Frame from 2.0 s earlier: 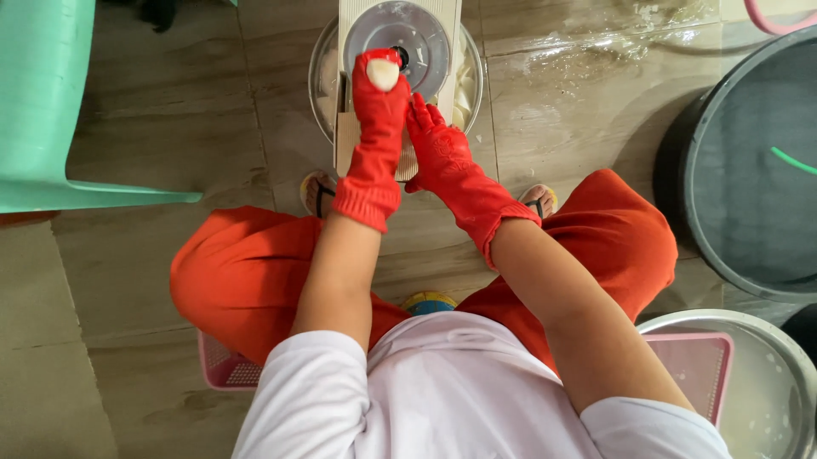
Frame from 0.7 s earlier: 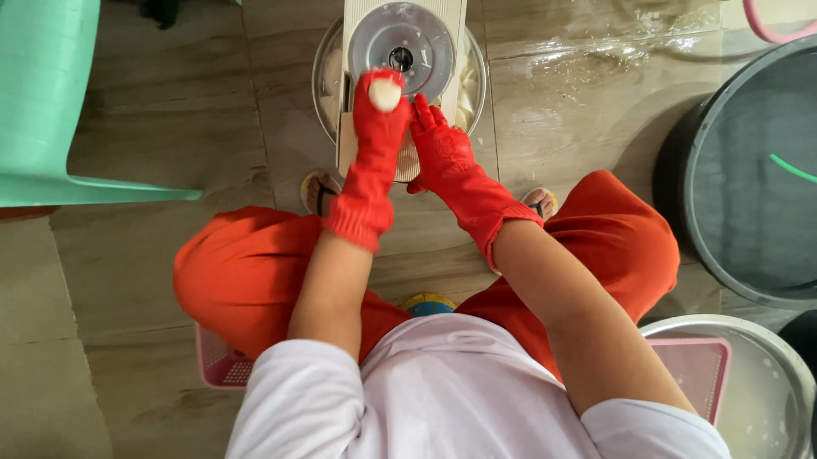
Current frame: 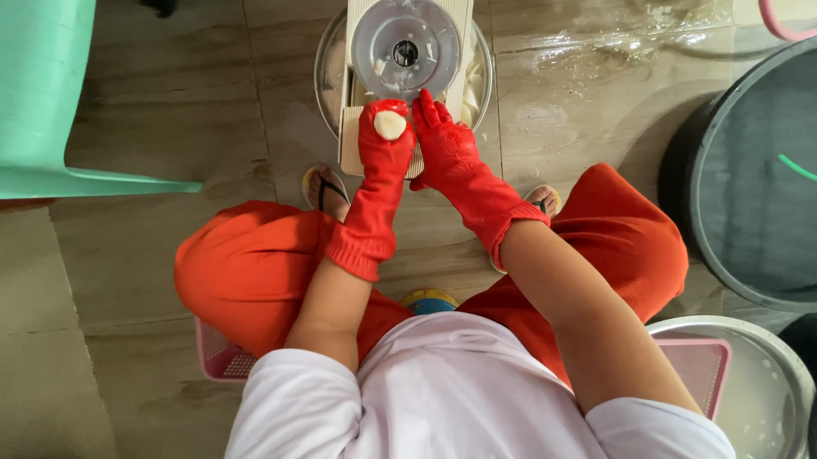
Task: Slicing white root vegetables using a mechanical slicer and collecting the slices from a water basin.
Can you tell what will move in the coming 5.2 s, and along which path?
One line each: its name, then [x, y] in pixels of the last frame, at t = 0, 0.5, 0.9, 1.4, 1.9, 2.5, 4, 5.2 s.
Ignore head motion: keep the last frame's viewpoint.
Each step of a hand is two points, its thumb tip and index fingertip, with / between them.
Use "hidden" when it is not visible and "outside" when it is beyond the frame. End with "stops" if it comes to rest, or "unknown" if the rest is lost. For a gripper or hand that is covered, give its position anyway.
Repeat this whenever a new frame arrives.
peeled white root vegetable piece: [389, 124] [387, 56] [381, 98] [377, 128] [389, 151] [386, 123] [387, 104] [386, 112]
left hand: [403, 126]/[400, 108] [413, 60]/[390, 36] [355, 82]/[365, 90] [348, 132]/[381, 125] [377, 156]/[388, 131] [384, 128]/[381, 104] [406, 106]/[397, 80] [403, 111]/[395, 90]

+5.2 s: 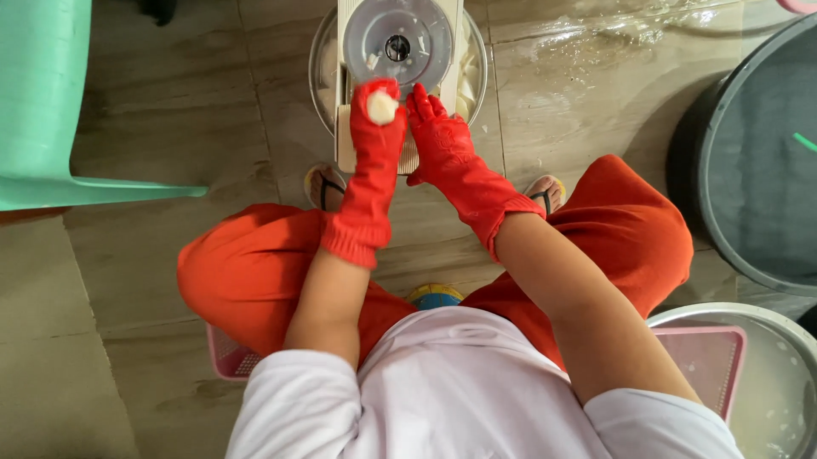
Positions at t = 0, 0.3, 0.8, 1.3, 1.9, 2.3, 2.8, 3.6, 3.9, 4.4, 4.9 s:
peeled white root vegetable piece: [380, 107] [384, 61] [383, 52] [383, 51] [380, 52] [386, 63] [387, 100] [394, 80] [390, 125] [392, 109] [393, 97]
left hand: [398, 106]/[388, 85] [404, 65]/[367, 38] [402, 64]/[395, 31] [403, 62]/[395, 32] [413, 60]/[385, 22] [404, 56]/[393, 23] [392, 106]/[392, 75] [387, 86]/[398, 57] [380, 137]/[392, 112] [388, 117]/[394, 96] [385, 106]/[392, 79]

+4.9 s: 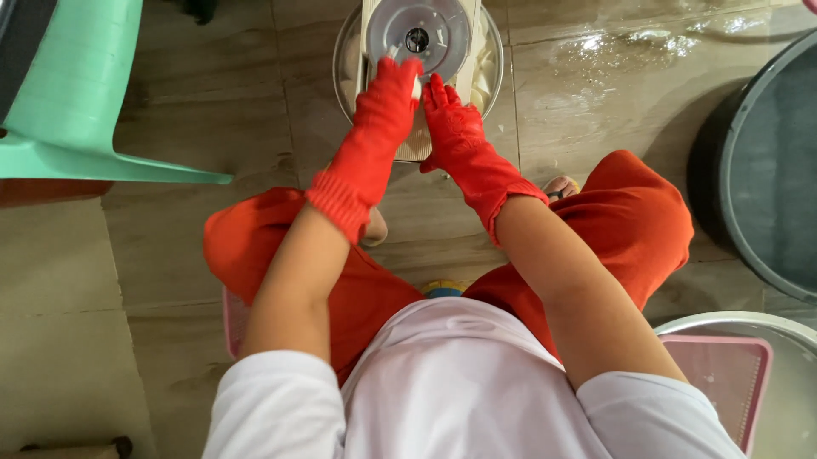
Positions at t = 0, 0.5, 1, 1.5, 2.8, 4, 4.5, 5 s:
peeled white root vegetable piece: [416, 87] [419, 76] [421, 69] [417, 62] [413, 107] [417, 76] [416, 83] [417, 91]
left hand: [408, 94]/[416, 69] [408, 86]/[420, 60] [408, 81]/[422, 52] [402, 78]/[418, 41] [404, 117]/[415, 95] [402, 85]/[418, 55] [402, 91]/[418, 62] [407, 100]/[418, 68]

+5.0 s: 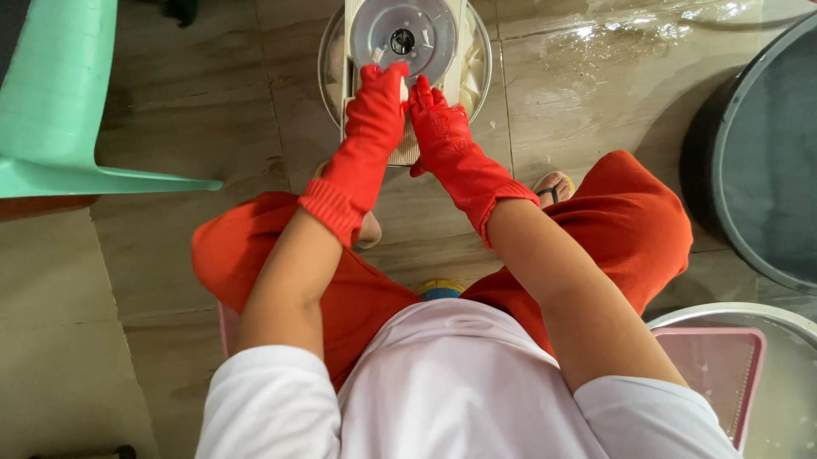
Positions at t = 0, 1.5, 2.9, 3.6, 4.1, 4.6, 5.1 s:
peeled white root vegetable piece: [403, 91] [399, 108] [402, 63] [375, 68] [293, 125] [361, 94] [369, 87]
cream slicer with round blade: [402, 65] [402, 65] [402, 65] [402, 65] [388, 85] [366, 75] [372, 65]
left hand: [394, 100]/[404, 67] [389, 119]/[399, 89] [395, 77]/[399, 44] [389, 77]/[368, 58] [279, 127]/[285, 124] [365, 100]/[361, 98] [380, 76]/[381, 79]
right hand: [415, 181]/[413, 88] [415, 181]/[413, 87] [415, 182]/[414, 86] [409, 173]/[435, 97] [423, 149]/[427, 114] [401, 65]/[400, 44] [408, 56]/[411, 28]

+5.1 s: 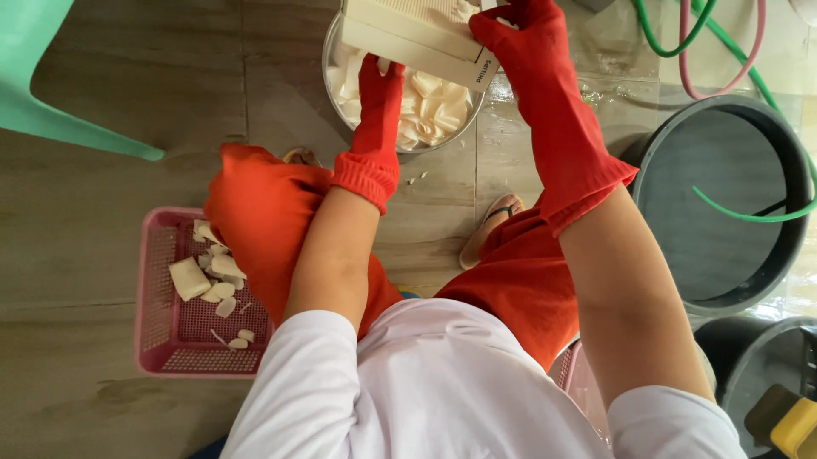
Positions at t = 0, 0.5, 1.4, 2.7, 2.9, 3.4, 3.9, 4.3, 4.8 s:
peeled white root vegetable piece: [384, 65] hidden hidden [403, 98] [410, 89] [414, 100] [424, 72] stops
cream slicer with round blade: [421, 33] [417, 18] [413, 22] [423, 56] stops
left hand: [398, 56]/[396, 60] [418, 29]/[416, 31] [359, 8]/[368, 9] [386, 110]/[404, 72] [400, 101]/[415, 59] [401, 110]/[416, 75] [403, 74]/[424, 44] [405, 74]/[424, 32] [408, 74]/[429, 36]
right hand: [476, 25]/[481, 2] [475, 15]/outside [465, 39]/outside [427, 124]/[443, 85] [410, 130]/[435, 75] [414, 140]/[432, 77] stops

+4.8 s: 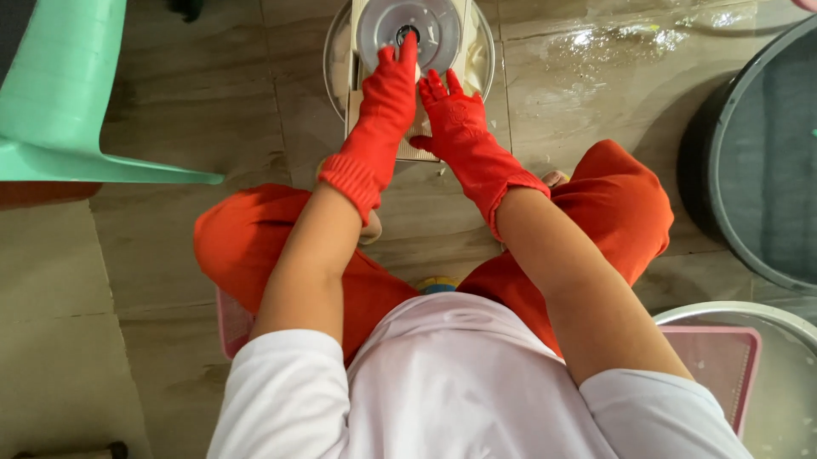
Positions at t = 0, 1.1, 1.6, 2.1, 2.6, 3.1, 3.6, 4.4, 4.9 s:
left hand: [396, 82]/[410, 38] [409, 70]/[410, 21] [411, 73]/[411, 25] [398, 83]/[407, 36] [380, 71]/[415, 24] [392, 118]/[409, 85] [393, 107]/[411, 75] [400, 60]/[411, 21] [399, 65]/[411, 19]

